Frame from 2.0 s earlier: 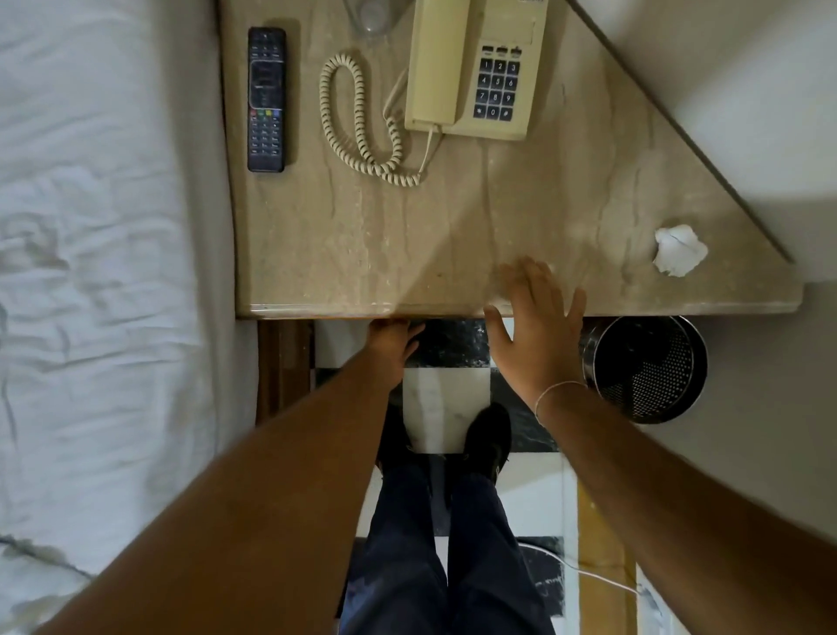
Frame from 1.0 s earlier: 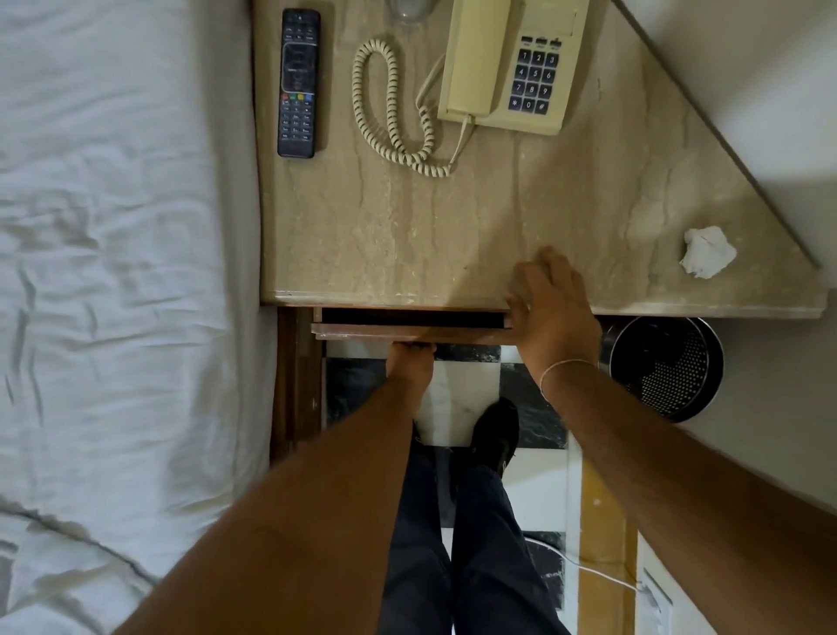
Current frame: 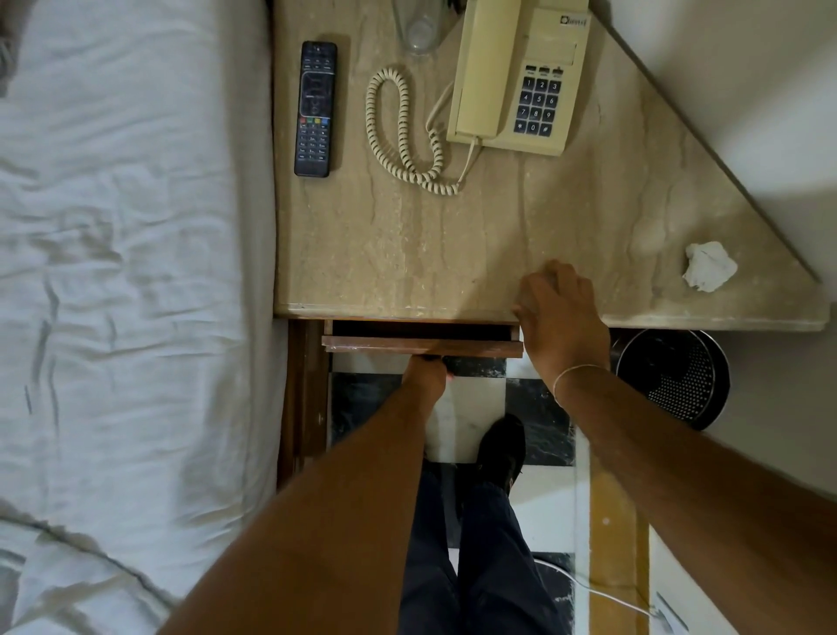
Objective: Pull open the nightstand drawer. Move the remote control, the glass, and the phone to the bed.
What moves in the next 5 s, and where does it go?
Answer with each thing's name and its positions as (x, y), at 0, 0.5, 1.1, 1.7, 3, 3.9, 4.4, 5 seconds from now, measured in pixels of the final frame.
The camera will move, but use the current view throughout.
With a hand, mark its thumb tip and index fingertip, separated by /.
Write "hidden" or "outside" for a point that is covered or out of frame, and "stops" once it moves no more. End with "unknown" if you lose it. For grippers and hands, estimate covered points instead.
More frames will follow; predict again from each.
black remote control: (315, 109) (315, 109) (315, 109) (315, 109) (318, 93) outside (29, 123) (36, 153)
clear drinking glass: (421, 21) (421, 21) (421, 21) (421, 21) (421, 21) (430, 8) (436, 24) (138, 5)
left hand: (436, 364)/(440, 366) (439, 359)/(440, 360) (440, 353)/(442, 356) (439, 334)/(438, 333) (336, 134)/(306, 118) (25, 173)/(4, 174) (55, 160)/(26, 150) (124, 182)/(78, 149)
right hand: (521, 311)/(526, 295) (521, 309)/(527, 293) (523, 310)/(528, 293) (521, 312)/(527, 293) (514, 296)/(518, 268) outside (392, 6)/outside outside

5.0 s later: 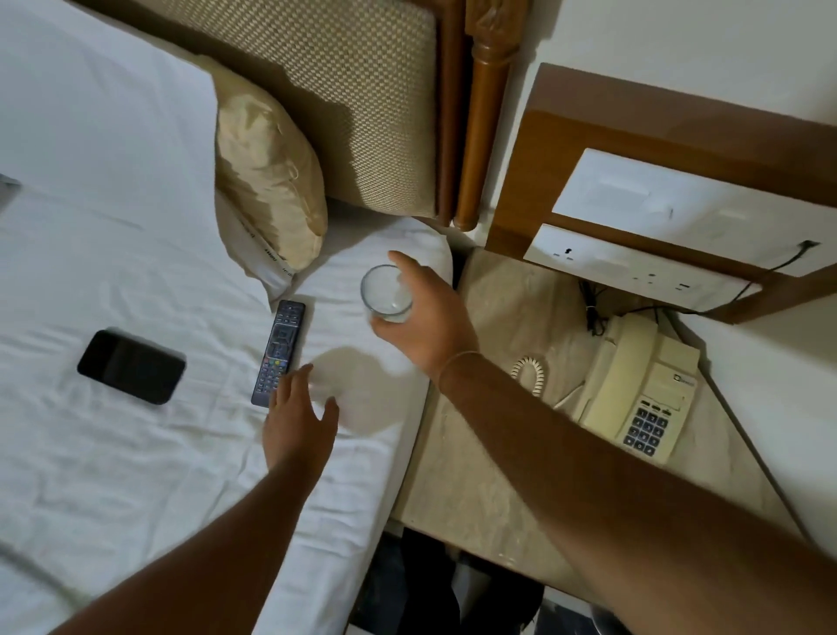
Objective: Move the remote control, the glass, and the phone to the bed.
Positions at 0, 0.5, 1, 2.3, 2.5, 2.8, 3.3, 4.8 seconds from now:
clear drinking glass: (387, 292) (320, 292) (305, 298) (313, 299) stops
beige corded telephone: (638, 390) (638, 390) (638, 390) (625, 412) (591, 419) (475, 389) (359, 407) (319, 401)
left hand: (332, 402)/(310, 368) (321, 426)/(318, 387) (325, 426)/(323, 388) (627, 396)/(594, 382) (586, 402)/(553, 381) (456, 372)/(441, 366) (325, 397)/(322, 390) (436, 464)/(410, 414)
right hand: (373, 320)/(394, 260) (314, 320)/(320, 266) (312, 328)/(311, 259) (640, 444)/(662, 433) (606, 455)/(630, 441) (495, 427)/(514, 407) (389, 441)/(399, 416) (598, 571)/(598, 552)

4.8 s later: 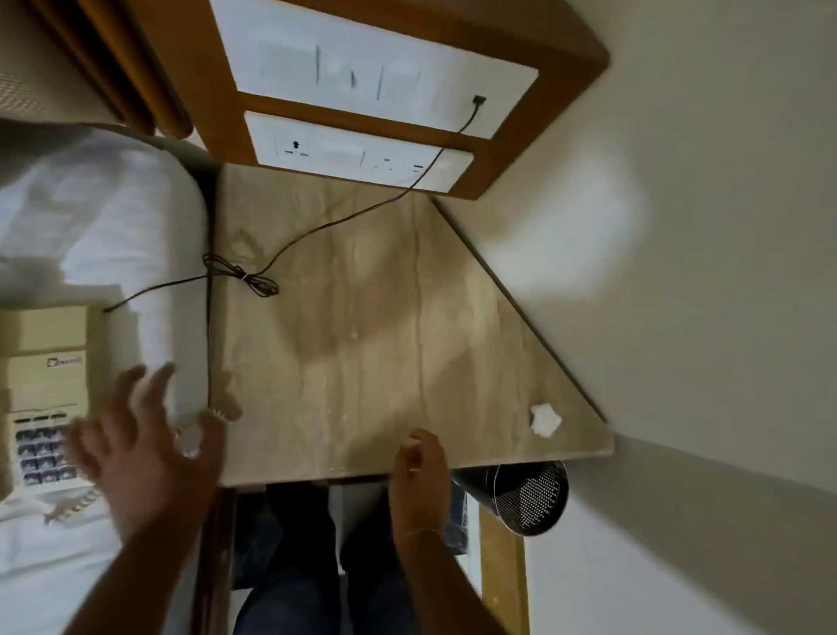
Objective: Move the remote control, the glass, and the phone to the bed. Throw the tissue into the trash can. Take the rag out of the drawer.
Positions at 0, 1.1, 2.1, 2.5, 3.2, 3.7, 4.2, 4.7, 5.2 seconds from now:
crumpled white tissue: (545, 420) (562, 443) hidden hidden hidden hidden hidden hidden hidden
left hand: (203, 419)/(155, 376) (460, 443)/(441, 381) (432, 493)/(405, 433) (394, 513)/(363, 454) (350, 463)/(337, 452) (357, 459)/(357, 448) (356, 483)/(353, 481) (353, 478)/(357, 480) (356, 485)/(368, 486)
right hand: (407, 447)/(406, 431) (559, 450)/(563, 437) (547, 517)/(571, 484) (495, 485)/(518, 450) (391, 415)/(425, 371) (383, 424)/(424, 370) (382, 432)/(424, 369) stops

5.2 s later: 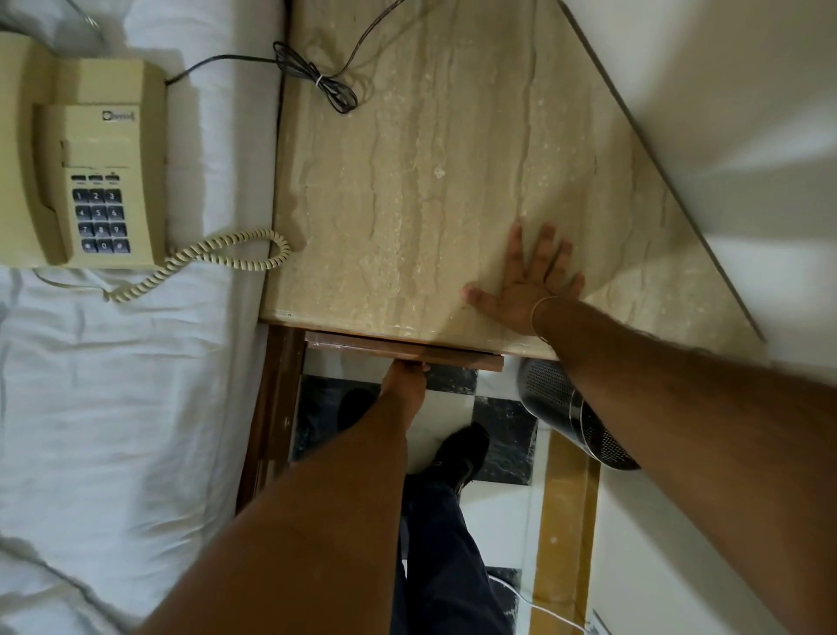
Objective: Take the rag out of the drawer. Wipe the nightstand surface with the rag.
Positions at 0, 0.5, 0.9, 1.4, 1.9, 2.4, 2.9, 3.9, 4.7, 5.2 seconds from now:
wooden nightstand drawer: (403, 351) (405, 351) (405, 350) (405, 354) (403, 356) (396, 402) (416, 406) stops
lime green rag: hidden hidden hidden hidden hidden (381, 362) (381, 362) (385, 371) (451, 338) (498, 301)
left hand: (422, 365)/(435, 366) (417, 359)/(432, 364) (418, 365)/(424, 365) (416, 369)/(431, 371) (408, 374)/(408, 373) (406, 446)/(413, 444) (415, 465)/(403, 449) (420, 376)/(406, 350) (429, 315)/(428, 305) (463, 216)/(470, 222)
right hand: (458, 295)/(518, 228) (457, 294)/(517, 229) (458, 293)/(523, 222) (459, 293)/(518, 227) (459, 294)/(518, 228) (457, 296)/(519, 225) (457, 296)/(518, 224) (459, 297)/(521, 228) (503, 208)/(482, 221) (502, 268)/(494, 262)

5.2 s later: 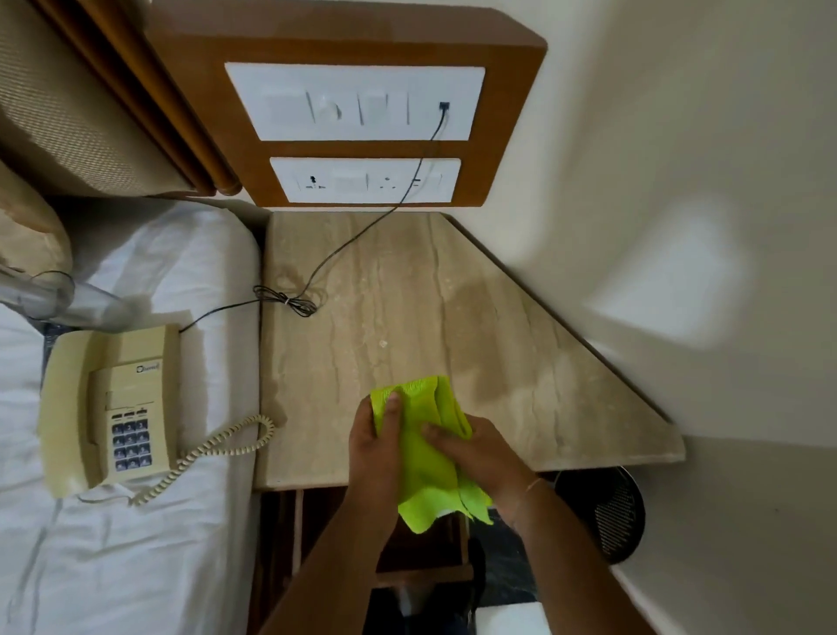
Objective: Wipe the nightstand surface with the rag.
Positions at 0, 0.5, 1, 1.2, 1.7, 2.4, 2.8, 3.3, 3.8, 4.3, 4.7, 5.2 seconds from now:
lime green rag: (426, 452) (654, 423) (610, 400) (625, 403) (379, 443) (304, 346) (290, 251) (419, 234) (505, 321) (607, 424) (414, 305) (357, 314)
left hand: (390, 394)/(398, 394) (344, 441)/(310, 431) (299, 480)/(260, 458) (291, 483)/(262, 460) (242, 504)/(231, 459) (219, 430)/(241, 441) (228, 434)/(245, 446) (234, 432)/(251, 449) (230, 430)/(249, 449) (233, 433)/(253, 448) (233, 434)/(253, 449) (213, 444)/(228, 460)
right hand: (422, 428)/(420, 421) (640, 433)/(649, 437) (598, 428)/(618, 400) (614, 427)/(637, 404) (359, 478)/(353, 430) (290, 372)/(285, 337) (284, 276)/(284, 252) (417, 258)/(422, 226) (497, 343)/(508, 314) (563, 412)/(604, 409) (365, 315)/(388, 282) (346, 343)/(341, 309)

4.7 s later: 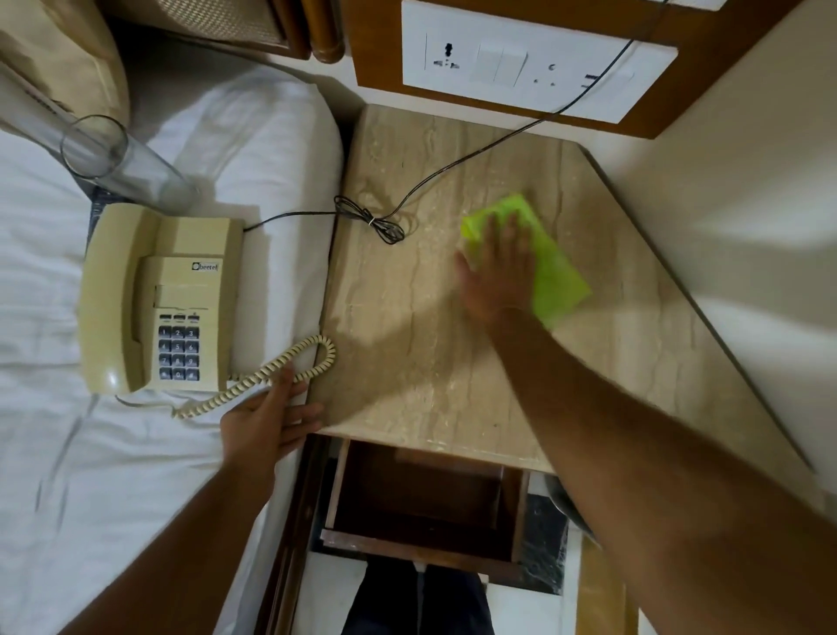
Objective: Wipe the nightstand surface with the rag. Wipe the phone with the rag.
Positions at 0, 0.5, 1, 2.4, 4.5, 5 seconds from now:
beige corded telephone: (160, 301) (160, 301) (169, 299) (334, 334) hidden (530, 439)
lime green rag: (526, 257) (455, 253) (525, 380) (389, 368) (487, 374) (654, 297)
left hand: (290, 365)/(307, 386) (271, 376)/(283, 397) (97, 290)/(134, 311) (305, 331)/(316, 320) unknown
right hand: (459, 257)/(495, 221) (432, 285)/(433, 243) (520, 361)/(529, 337) (377, 430)/(351, 369) (440, 436)/(384, 349) (694, 266)/(697, 212)

